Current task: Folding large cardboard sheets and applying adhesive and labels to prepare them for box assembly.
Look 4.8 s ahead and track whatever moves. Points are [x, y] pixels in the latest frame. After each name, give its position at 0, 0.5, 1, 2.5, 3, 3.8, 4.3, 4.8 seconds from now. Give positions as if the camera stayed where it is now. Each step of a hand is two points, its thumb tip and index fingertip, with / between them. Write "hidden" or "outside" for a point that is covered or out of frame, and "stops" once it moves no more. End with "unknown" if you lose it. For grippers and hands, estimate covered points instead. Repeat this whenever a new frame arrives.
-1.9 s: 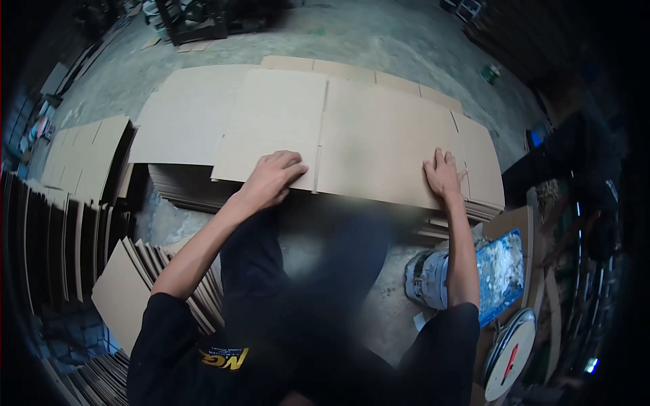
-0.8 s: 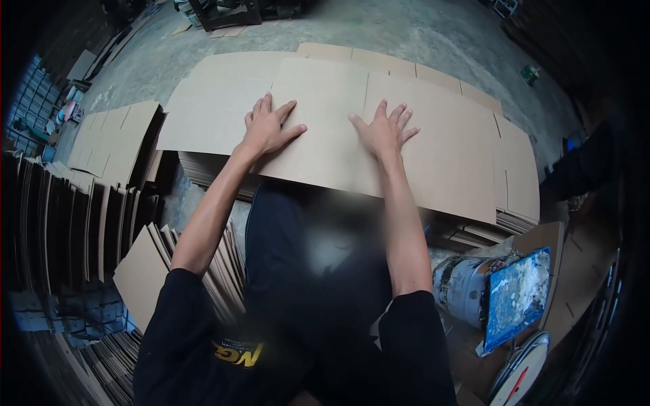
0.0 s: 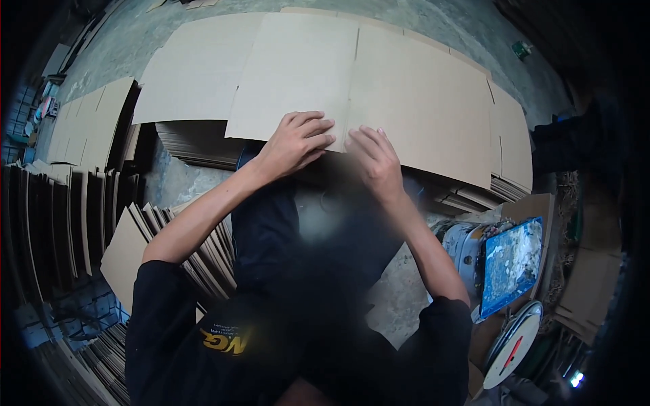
left hand: [322, 153]/[333, 138] [321, 150]/[334, 137] [334, 153]/[352, 136] [335, 154]/[348, 140] [337, 153]/[349, 138] [336, 154]/[347, 141] [339, 154]/[349, 140] [333, 150]/[346, 138]
right hand: [352, 159]/[350, 142] [355, 156]/[349, 141] [355, 157]/[357, 144] [356, 72]/[364, 72] [358, 67]/[360, 60] [353, 73]/[356, 70] [355, 84]/[355, 81] [358, 116]/[365, 115]

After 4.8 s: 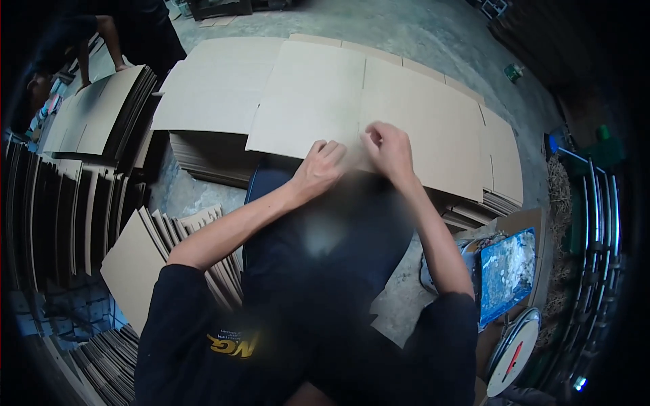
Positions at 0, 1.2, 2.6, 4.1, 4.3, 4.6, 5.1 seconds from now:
folded cardboard box blank: [362, 114] [362, 115] [364, 112] [100, 180] [82, 206] [134, 290] [162, 314]
left hand: [341, 168]/[353, 157] [333, 161]/[336, 158] [334, 159]/[339, 152] unknown
right hand: [364, 137]/[371, 136] [364, 170]/[362, 163] [355, 167]/[360, 162] unknown

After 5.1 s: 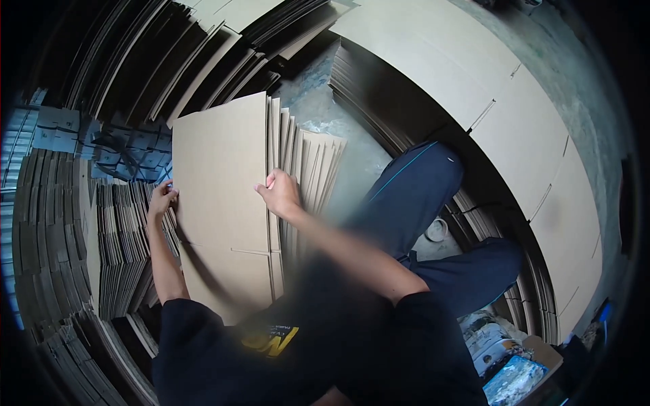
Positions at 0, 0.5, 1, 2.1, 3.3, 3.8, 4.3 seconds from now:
folded cardboard box blank: [223, 203] [232, 203] [239, 205] [234, 163] stops
bundle of long slotted cardboard sheets: [508, 127] [508, 127] [508, 127] [508, 127] [508, 127] [508, 127] [502, 210]
left hand: [178, 189]/[177, 177] [229, 186]/[219, 156] [246, 187]/[232, 156] [440, 131]/[482, 106] [433, 146]/[465, 121] [430, 143]/[467, 123] [537, 123]/[534, 110]
right hand: [257, 187]/[271, 187] [262, 186]/[276, 186] [295, 160]/[300, 154] [526, 247]/[543, 235] [508, 246]/[524, 218] [492, 250]/[523, 220] [504, 247]/[534, 214]

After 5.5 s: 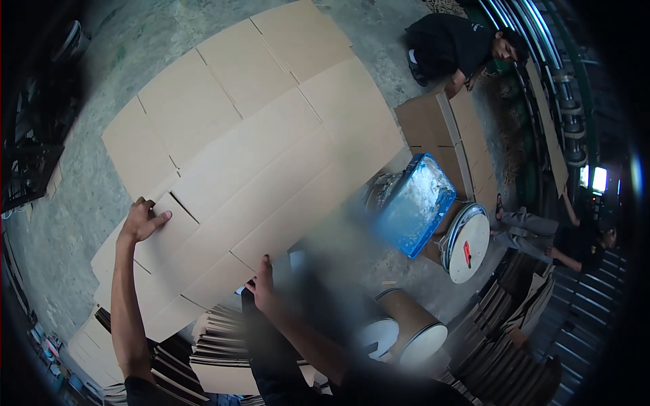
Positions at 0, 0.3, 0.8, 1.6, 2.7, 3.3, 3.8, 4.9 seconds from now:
bundle of long slotted cardboard sheets: [259, 198] [274, 205] [288, 256] hidden [152, 296] [167, 263] [193, 260] [252, 201]
left hand: [168, 219]/[151, 205] [180, 264]/[159, 252] [228, 355]/[187, 327] unknown
right hand: [262, 255]/[259, 255] [282, 265]/[273, 266] [290, 289]/[269, 289] [472, 174]/[353, 125] [149, 301]/[127, 279] [194, 224]/[177, 190] [392, 71]/[403, 53] [406, 62]/[408, 64]

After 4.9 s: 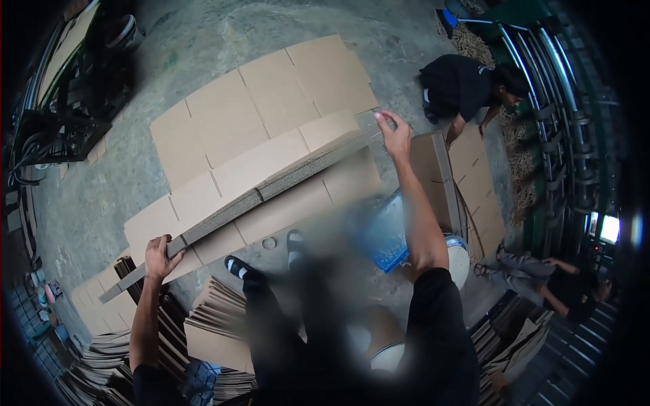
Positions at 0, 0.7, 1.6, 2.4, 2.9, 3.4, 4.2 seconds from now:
bundle of long slotted cardboard sheets: [259, 198] [273, 189] [224, 214] [214, 224] [207, 222] [202, 229] [179, 231]
left hand: [182, 253]/[171, 239] [177, 248]/[167, 231] [185, 243]/[172, 229] [178, 238]/[160, 219] [178, 231]/[163, 203] [183, 219]/[178, 198] [192, 198]/[195, 179]
right hand: [380, 114]/[386, 114] [381, 128]/[383, 129] [214, 229]/[211, 208] [208, 221]/[203, 205] [208, 211]/[198, 190] [210, 211]/[199, 191] [205, 222]/[201, 219]

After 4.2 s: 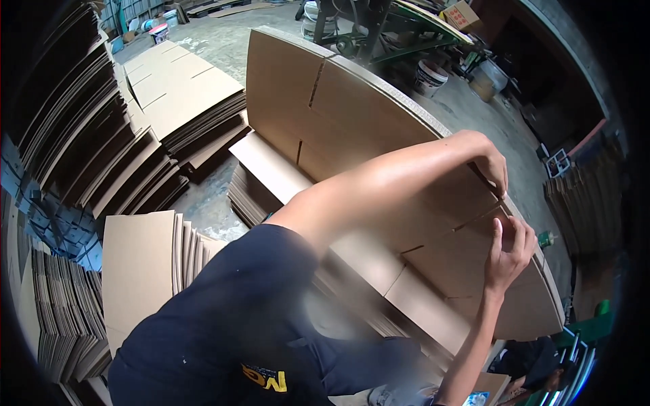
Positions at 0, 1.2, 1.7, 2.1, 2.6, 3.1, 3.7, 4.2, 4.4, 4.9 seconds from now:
bundle of long slotted cardboard sheets: [406, 188] [407, 188] [407, 190] [411, 195] [409, 197] [407, 195] [407, 205] [403, 207] [410, 212] [403, 203]
left hand: [499, 200]/[502, 198] [499, 200]/[498, 193] [500, 203]/[499, 193] [501, 203]/[498, 192] [500, 203]/[495, 187] [500, 202]/[498, 191] [500, 196]/[498, 192] [500, 195]/[495, 186] [502, 199]/[496, 193] [503, 201]/[495, 195]
right hand: [503, 223]/[515, 217] [512, 228]/[522, 221] [513, 232]/[524, 228] [514, 229]/[522, 220] [513, 230]/[524, 222] [512, 230]/[521, 220] [510, 229]/[521, 226] [514, 233]/[522, 218] [513, 235]/[526, 226] [506, 238]/[522, 233]

